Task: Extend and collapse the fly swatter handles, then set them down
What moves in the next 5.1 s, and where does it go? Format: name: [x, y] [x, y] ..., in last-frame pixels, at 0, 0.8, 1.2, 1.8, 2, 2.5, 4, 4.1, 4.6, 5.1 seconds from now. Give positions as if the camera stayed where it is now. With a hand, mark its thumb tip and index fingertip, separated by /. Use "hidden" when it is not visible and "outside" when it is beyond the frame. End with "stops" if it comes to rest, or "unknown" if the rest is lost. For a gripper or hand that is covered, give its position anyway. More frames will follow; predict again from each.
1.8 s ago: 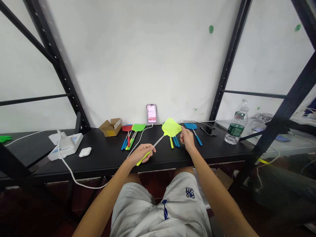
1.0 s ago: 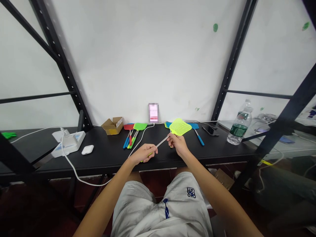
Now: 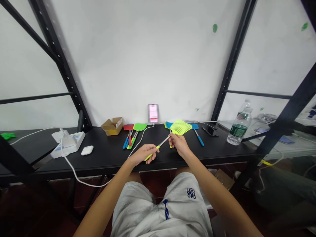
yellow-green fly swatter: [169, 136] [169, 134] [174, 134] [177, 134] stops
blue fly swatter head: [194, 126] [194, 126] [194, 126] [194, 126] [194, 126] [194, 126] [189, 126] [189, 124] [215, 123] [211, 134]
blue handle grip: [201, 141] [201, 141] [201, 141] [201, 141] [201, 141] [201, 141] hidden hidden [182, 138] [161, 141]
telescopic metal swatter rod: [197, 133] [197, 133] [197, 133] [197, 133] [197, 133] [197, 133] hidden hidden [193, 132] [182, 138]
left hand: [158, 149]/[159, 152] [157, 147]/[159, 151] [158, 149]/[160, 152] [159, 150]/[160, 153] [159, 150]/[160, 153] [159, 150]/[160, 153] [160, 150]/[161, 153] [159, 150]/[161, 153] [160, 151]/[160, 154] [159, 146]/[157, 145]
right hand: [170, 133]/[169, 137] [161, 138]/[160, 142] unknown

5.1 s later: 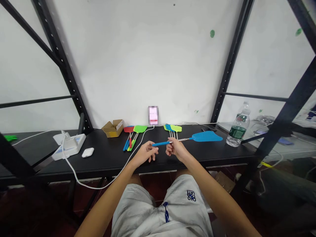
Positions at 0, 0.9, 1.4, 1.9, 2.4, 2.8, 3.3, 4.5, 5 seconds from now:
blue fly swatter head: [206, 136] [208, 133] [182, 125] [180, 129] [171, 133] [166, 135] [167, 135] [169, 137] [175, 135]
blue handle grip: [160, 144] [145, 146] [151, 147] [140, 145] stops
telescopic metal swatter rod: [181, 140] [177, 138] [168, 152] [162, 147] [157, 150] [151, 156] hidden [143, 160] [143, 159]
left hand: [158, 148]/[156, 147] [146, 145]/[144, 151] [151, 146]/[146, 148] [162, 153]/[159, 160] [160, 151]/[157, 158] [160, 149]/[156, 156] [160, 148]/[156, 156] [152, 144]/[151, 148] [152, 144]/[152, 149]
right hand: [167, 138]/[172, 146] [175, 134]/[181, 140] [163, 147]/[174, 153] [167, 136]/[168, 146] [167, 138]/[168, 146] [162, 140]/[164, 150] [163, 139]/[164, 149] [164, 141]/[163, 148] [169, 138]/[168, 145]

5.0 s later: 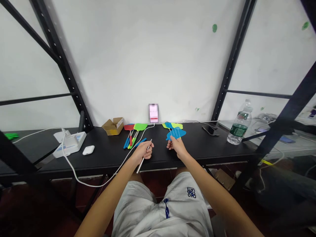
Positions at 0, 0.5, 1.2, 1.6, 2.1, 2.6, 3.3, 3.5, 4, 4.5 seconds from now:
blue fly swatter head: [176, 133] [168, 132] [165, 133] [164, 134] [163, 134] [173, 131] [175, 133] [175, 133] [184, 132] [189, 133]
telescopic metal swatter rod: [144, 157] [145, 158] [145, 158] [144, 159] [144, 160] [156, 148] [157, 147] [157, 148] [160, 144] [164, 140]
left hand: [153, 142]/[153, 146] [157, 146]/[157, 150] [157, 146]/[158, 150] [157, 147]/[157, 153] [157, 145]/[157, 152] [159, 149]/[161, 152] [159, 149]/[161, 152] [159, 149]/[160, 152] [144, 144]/[147, 140] [145, 145]/[143, 143]
right hand: [170, 136]/[169, 143] [164, 137]/[162, 145] [162, 140]/[161, 147] [162, 142]/[162, 149] [160, 142]/[160, 150] [170, 133]/[170, 140] [166, 137]/[166, 142] [163, 138]/[164, 145] [171, 133]/[169, 139] [175, 133]/[172, 137]

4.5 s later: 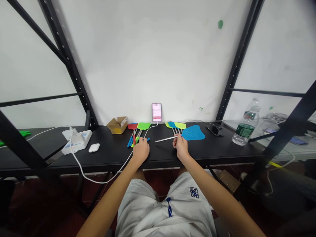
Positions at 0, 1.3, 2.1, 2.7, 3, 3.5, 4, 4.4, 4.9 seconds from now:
blue fly swatter head: [193, 133] [192, 132] [188, 130] [189, 132] [190, 131] [190, 131] [188, 127] [190, 122] [193, 114]
blue handle grip: [147, 140] [156, 144] [155, 145] [156, 144] [158, 145] [156, 147] [156, 146] [160, 146] [187, 144]
telescopic metal swatter rod: [167, 139] [169, 140] [167, 139] [168, 140] [168, 140] [168, 141] [168, 138] [173, 135] [190, 130]
left hand: [148, 144]/[146, 142] [155, 146]/[156, 144] [156, 146]/[157, 145] [157, 146]/[158, 145] [158, 146]/[157, 148] [160, 147]/[154, 150] [159, 146]/[155, 150] [161, 148]/[159, 149] [160, 148]/[158, 150]
right hand: [178, 132]/[176, 136] [178, 133]/[174, 137] [172, 133]/[168, 138] [173, 133]/[169, 139] [174, 133]/[170, 139] [174, 134]/[170, 139] [167, 136]/[165, 140] [172, 133]/[170, 138] [188, 124]/[189, 132]

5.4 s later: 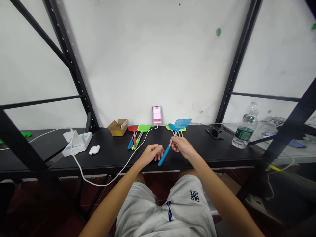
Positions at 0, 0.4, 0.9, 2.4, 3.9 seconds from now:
blue fly swatter head: [182, 124] [179, 131] [189, 131] [181, 133] [191, 130]
blue handle grip: [164, 155] [153, 163] stops
telescopic metal swatter rod: [172, 139] [166, 146] [170, 146] [167, 146] [171, 145]
left hand: [162, 146]/[163, 153] [164, 150]/[162, 156] [165, 152]/[162, 159] stops
right hand: [171, 137]/[171, 142] [171, 136]/[168, 141] [182, 133]/[182, 137] [174, 138]/[172, 141] [179, 135]/[186, 140]

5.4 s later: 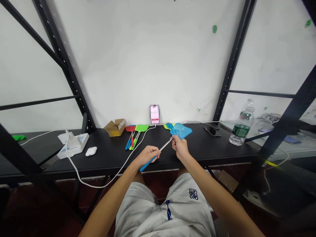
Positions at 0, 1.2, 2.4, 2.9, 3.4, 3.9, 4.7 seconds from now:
blue handle grip: [148, 163] hidden [186, 146] [186, 146] [186, 146] [186, 146] hidden
telescopic metal swatter rod: [166, 145] hidden [183, 135] [183, 135] [183, 135] [183, 135] hidden
red fly swatter: [132, 135] [132, 135] [131, 134] [130, 135] [122, 128] [152, 126] [176, 135]
left hand: [161, 152]/[158, 158] [159, 147]/[159, 154] [133, 143]/[133, 143] [125, 142]/[127, 142] [116, 137]/[119, 133] [132, 137]/[136, 134] [156, 149]/[157, 152]

